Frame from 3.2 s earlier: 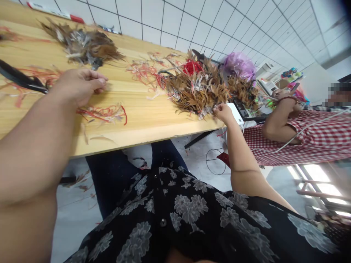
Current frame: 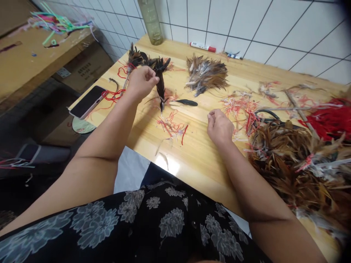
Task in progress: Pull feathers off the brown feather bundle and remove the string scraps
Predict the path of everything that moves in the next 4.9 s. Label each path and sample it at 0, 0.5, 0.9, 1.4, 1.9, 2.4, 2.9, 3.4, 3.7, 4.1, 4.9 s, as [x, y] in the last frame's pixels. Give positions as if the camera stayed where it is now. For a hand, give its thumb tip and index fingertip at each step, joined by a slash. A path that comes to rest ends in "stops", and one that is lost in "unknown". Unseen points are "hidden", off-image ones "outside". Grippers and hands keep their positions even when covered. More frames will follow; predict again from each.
long black feather: hidden [211, 97] [236, 96] [223, 97] [233, 101] [231, 100] [230, 99] [225, 96] [225, 100] [218, 102] [222, 92]
short black feather: [186, 103] [186, 103] [186, 103] [186, 103] [186, 103] [189, 104] [190, 74] [215, 108] [215, 106] [209, 105] [209, 98]
right hand: [210, 117]/[206, 116] [201, 113]/[203, 110] [217, 98]/[215, 110] [214, 104]/[213, 112] [216, 103]/[210, 108] [216, 102]/[211, 110] [218, 99]/[212, 113] [209, 102]/[205, 111] [209, 103]/[207, 118] [200, 108]/[207, 122] [204, 114]/[204, 119]

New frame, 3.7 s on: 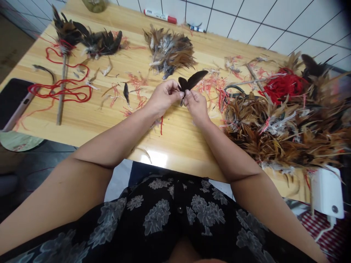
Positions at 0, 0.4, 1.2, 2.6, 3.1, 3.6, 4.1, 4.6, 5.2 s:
long black feather: [196, 79] [188, 82] [191, 70] [203, 72] [200, 78] [208, 73] [208, 72] [209, 72] [212, 71]
short black feather: [183, 84] [177, 84] [176, 76] [190, 67] [184, 71] [199, 64] [199, 62] [197, 62] [204, 62]
left hand: [186, 94]/[179, 91] [188, 91]/[178, 91] [120, 82]/[114, 83] [184, 90]/[182, 83] [183, 93]/[181, 86] [167, 72]/[165, 63] [142, 47]/[137, 46] [160, 74]/[161, 72] [184, 72]/[182, 66]
right hand: [179, 84]/[181, 101] [171, 90]/[182, 105] [177, 97]/[179, 103] [180, 91]/[184, 98] [176, 93]/[184, 101] [184, 85]/[188, 95] [184, 84]/[187, 96] [183, 84]/[187, 96] [187, 81]/[190, 94]

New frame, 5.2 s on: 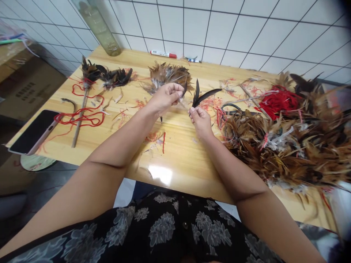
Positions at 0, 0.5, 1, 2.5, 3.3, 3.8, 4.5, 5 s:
long black feather: [207, 94] [209, 94] [207, 96] [200, 93] [201, 93] [201, 93] [200, 93] [190, 99]
short black feather: [197, 92] [198, 91] [197, 92] [189, 93] [190, 93] [190, 92] [188, 94] [181, 97]
brown feather bundle: [170, 76] [170, 76] [170, 76] hidden [163, 94] stops
left hand: [182, 96]/[180, 92] [183, 97]/[179, 94] [191, 109]/[183, 105] unknown
right hand: [186, 103]/[189, 114] [188, 105]/[189, 113] [185, 105]/[191, 116] [183, 110]/[187, 118] [184, 110]/[187, 117] [184, 110]/[188, 118] [182, 110]/[186, 118] [180, 117]/[186, 122]

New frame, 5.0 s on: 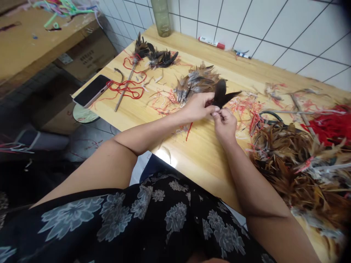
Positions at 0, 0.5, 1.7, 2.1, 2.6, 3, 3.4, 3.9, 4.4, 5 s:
long black feather: [229, 96] [238, 95] [237, 95] [237, 94] [237, 92] [236, 92] [236, 92] [237, 94] [230, 93] [236, 92]
short black feather: [220, 91] [225, 90] [226, 90] [225, 89] [224, 89] [222, 90] [222, 90] [223, 90] [211, 94] [222, 88]
thin red string scrap: hidden hidden hidden hidden [151, 80] [151, 87] [170, 89] [188, 91] [206, 108] [203, 106]
left hand: [215, 110]/[215, 109] [164, 84]/[164, 85] [156, 109]/[152, 109] [159, 113]/[162, 113] [154, 73]/[148, 78] [160, 85]/[151, 86] [157, 97]/[151, 95] [186, 97]/[182, 95] [205, 113]/[199, 110] [194, 106]/[195, 108]
right hand: [212, 112]/[215, 119] [214, 107]/[215, 116] [214, 105]/[216, 117] [215, 106]/[216, 117] [213, 106]/[216, 117] [213, 108]/[214, 117] [214, 110]/[214, 117] [212, 108]/[212, 117] [207, 112]/[206, 119] [216, 102]/[215, 115]

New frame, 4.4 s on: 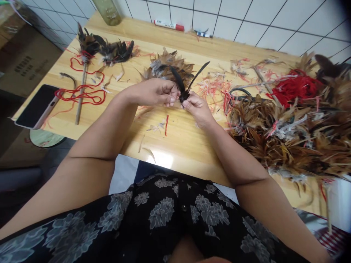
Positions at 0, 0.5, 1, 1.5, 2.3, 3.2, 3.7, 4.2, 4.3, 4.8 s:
long black feather: [196, 76] [203, 74] [188, 86] [200, 80] [212, 74] [205, 74] stops
short black feather: [178, 80] [189, 73] [189, 77] [190, 81] [201, 75] [193, 75] stops
dark feather bundle: [117, 52] [117, 52] [117, 52] hidden hidden [113, 41] [100, 43] hidden hidden hidden
thin red string scrap: [178, 96] [175, 96] [190, 107] [188, 103] hidden hidden hidden hidden hidden hidden
left hand: [178, 102]/[171, 101] [166, 97]/[168, 99] [183, 114]/[183, 119] [178, 104]/[179, 109] [169, 96]/[173, 99] [115, 41]/[106, 52] [100, 57]/[96, 51] [128, 58]/[129, 56] [133, 58]/[135, 57] [133, 22]/[123, 26]
right hand: [178, 101]/[181, 108] [186, 89]/[190, 102] [189, 100]/[192, 106] [193, 99]/[196, 107] [199, 95]/[201, 104] [194, 96]/[197, 103] stops

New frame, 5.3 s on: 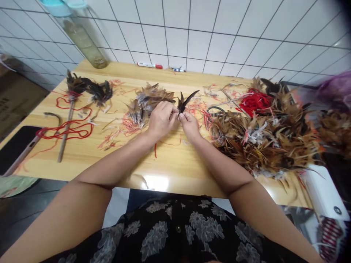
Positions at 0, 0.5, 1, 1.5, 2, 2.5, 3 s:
long black feather: [189, 99] [190, 98] [189, 97] [180, 101] [183, 99] [184, 97] [181, 98]
short black feather: [182, 99] [182, 97] [179, 96] [170, 103] [172, 100] [172, 99] [168, 103]
thin red string scrap: hidden [180, 136] [178, 142] [179, 140] [178, 142] [180, 137] [168, 118]
left hand: [174, 113]/[174, 116] [177, 114]/[176, 117] [179, 116]/[175, 116] [180, 118]/[170, 116] [173, 118]/[169, 116] [171, 141]/[173, 145] [164, 119]/[160, 119]
right hand: [175, 113]/[178, 120] [173, 106]/[179, 118] [172, 106]/[180, 118] [169, 117]/[177, 124] [171, 114]/[178, 123] [171, 115]/[176, 122] [169, 118]/[176, 124]

